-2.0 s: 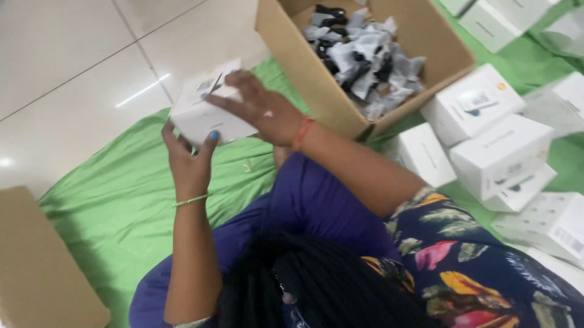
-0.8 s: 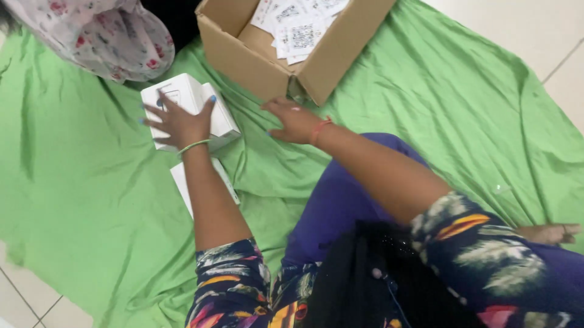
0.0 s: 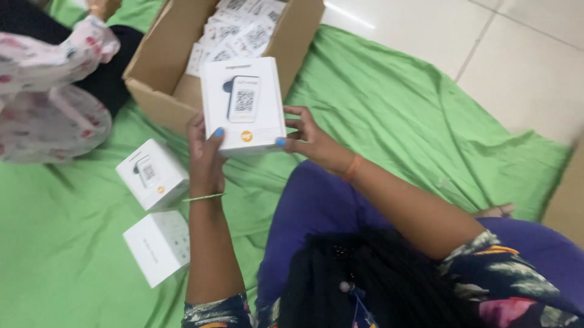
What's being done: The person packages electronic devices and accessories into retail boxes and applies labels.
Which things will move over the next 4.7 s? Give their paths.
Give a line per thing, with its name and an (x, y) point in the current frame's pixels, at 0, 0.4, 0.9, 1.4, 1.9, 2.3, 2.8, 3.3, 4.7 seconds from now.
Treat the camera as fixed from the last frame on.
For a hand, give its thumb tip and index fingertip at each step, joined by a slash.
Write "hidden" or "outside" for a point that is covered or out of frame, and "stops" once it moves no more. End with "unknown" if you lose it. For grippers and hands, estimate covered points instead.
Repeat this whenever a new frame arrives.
white retail box with QR device picture: (243, 105) (435, 105) (415, 95) (401, 94) (405, 99) (416, 101) (424, 105) (421, 101) (433, 106)
left hand: (218, 133)/(204, 110) (398, 93)/(404, 76) (391, 144)/(408, 116) (390, 124)/(393, 106) (396, 126)/(386, 101) (399, 144)/(407, 108) (409, 126)/(415, 107) (406, 107)/(399, 93) (429, 108)/(421, 102)
right hand: (281, 143)/(282, 109) (475, 98)/(457, 93) (419, 113)/(413, 120) (420, 122)/(417, 122) (425, 114)/(424, 116) (432, 113)/(418, 132) (440, 127)/(426, 126) (427, 143)/(427, 117) (392, 114)/(397, 102)

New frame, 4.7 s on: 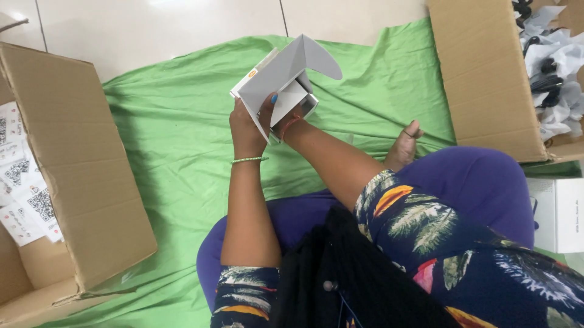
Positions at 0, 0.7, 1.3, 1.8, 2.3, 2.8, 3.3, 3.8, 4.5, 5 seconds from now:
white retail box with QR device picture: (274, 93) (263, 107) (269, 101) (256, 113) (258, 121) (259, 119) (262, 134) (464, 61) outside hidden
left hand: (274, 95)/(264, 90) (255, 135)/(275, 101) (395, 83)/(396, 46) (272, 151)/(246, 117) (230, 121)/(228, 109) (226, 119)/(235, 123) (243, 135)/(222, 110) (374, 99)/(348, 46) outside (156, 221)/(106, 221)
right hand: (257, 107)/(255, 91) (344, 103)/(343, 74) (507, 3)/(524, 8) (298, 146)/(269, 109) (283, 111)/(285, 94) (272, 106)/(282, 91) (291, 156)/(264, 108) (397, 104)/(450, 52) outside (212, 255)/(180, 251)

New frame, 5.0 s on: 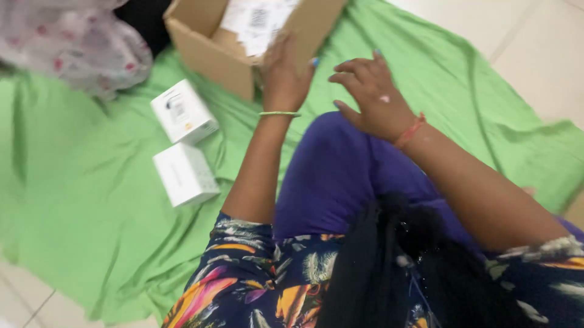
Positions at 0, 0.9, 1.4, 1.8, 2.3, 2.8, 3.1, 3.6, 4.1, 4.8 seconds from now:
white retail box with QR device picture: (184, 112) (184, 118) (421, 100) (455, 116) (479, 120) (478, 120) (476, 111) (480, 116) (471, 117) (482, 121)
left hand: (313, 62)/(293, 31) (206, 142)/(140, 105) (381, 128)/(448, 97) (431, 141)/(472, 105) (446, 156)/(482, 122) (452, 131)/(465, 116) (451, 106)/(445, 105) (460, 105)/(452, 114) (460, 104)/(447, 113) (473, 106)/(454, 116)
right hand: (338, 106)/(332, 80) (221, 123)/(232, 79) (448, 124)/(469, 107) (457, 127)/(468, 137) (472, 145)/(475, 141) (483, 132)/(474, 127) (468, 147)/(486, 107) (445, 151)/(478, 116) (445, 153)/(467, 131) (465, 146)/(470, 121)

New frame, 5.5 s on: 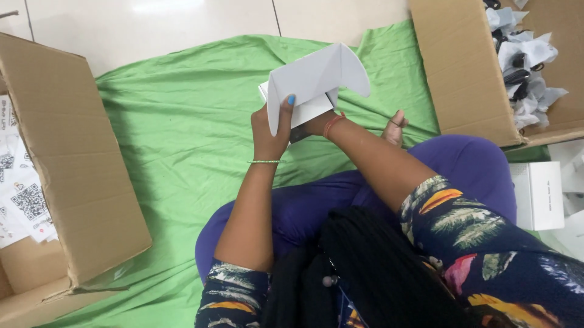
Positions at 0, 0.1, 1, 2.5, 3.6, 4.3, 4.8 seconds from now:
white retail box with QR device picture: (306, 96) (306, 94) (307, 99) (257, 111) (260, 99) (274, 95) outside
left hand: (291, 98)/(288, 102) (291, 98)/(290, 102) (300, 126)/(298, 104) (259, 150)/(236, 117) (233, 109)/(230, 106) (262, 100)/(256, 90) outside
right hand: (284, 134)/(277, 96) (281, 108)/(279, 83) (356, 140)/(323, 127) (295, 134)/(262, 107) (288, 101)/(284, 70) (293, 82)/(310, 58) outside

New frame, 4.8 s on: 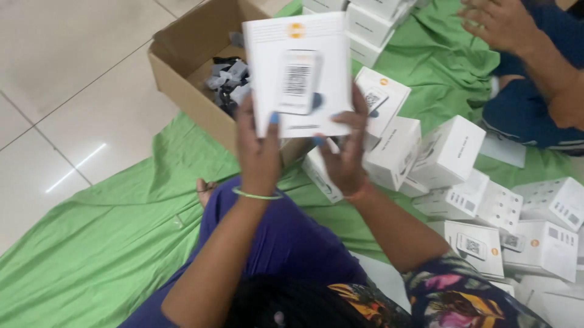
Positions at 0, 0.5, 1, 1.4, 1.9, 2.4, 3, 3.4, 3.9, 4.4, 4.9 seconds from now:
white retail box with QR device picture: (299, 76) (457, 120) hidden hidden hidden hidden hidden hidden hidden hidden hidden
white retail box with QR device picture: outside outside outside outside outside outside (140, 232) (141, 233) (145, 231) (130, 235) (128, 234)
left hand: (274, 116)/(258, 95) (378, 155)/(375, 117) (19, 325)/outside outside outside outside (172, 259)/(147, 238) (175, 255)/(132, 243) (161, 250)/(143, 239) (147, 250)/(122, 246) (136, 252)/(122, 248)
right hand: (316, 134)/(334, 117) (422, 154)/(446, 139) outside outside outside outside (159, 245)/(165, 237) (163, 231)/(172, 234) (166, 226)/(171, 222) (171, 237)/(135, 240) (177, 247)/(146, 241)

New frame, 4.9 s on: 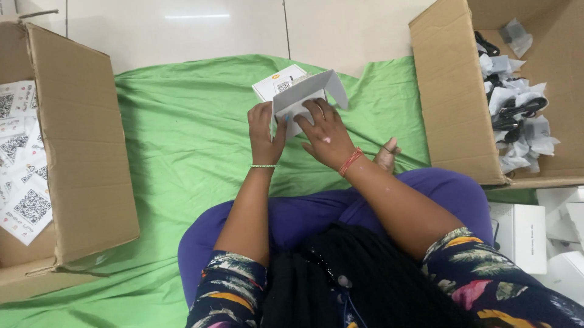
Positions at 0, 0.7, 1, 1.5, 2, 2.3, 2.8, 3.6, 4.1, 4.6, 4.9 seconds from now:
white retail box with QR device picture: (294, 98) (296, 105) (293, 108) (283, 101) (289, 104) (301, 104) (291, 99) (279, 104) (280, 100) (279, 114) (281, 117)
black cable with plastic-wrapped charger: hidden hidden hidden hidden hidden (314, 153) (348, 63) (494, 65) stops
left hand: (279, 118)/(276, 104) (275, 112)/(269, 96) (277, 119)/(282, 105) (277, 119)/(278, 104) (275, 113)/(281, 100) (285, 127)/(290, 101) (344, 71)/(345, 49) (264, 105)/(243, 86) (260, 125)/(232, 113) (249, 116)/(249, 112) (254, 124)/(251, 118)
right hand: (305, 145)/(296, 117) (309, 145)/(295, 122) (299, 129)/(289, 114) (281, 121)/(283, 113) (299, 120)/(297, 116) (325, 166)/(304, 146) (357, 48)/(365, 41) (311, 56)/(318, 33) (298, 119)/(296, 88) (299, 102)/(300, 95) (304, 114)/(303, 93)

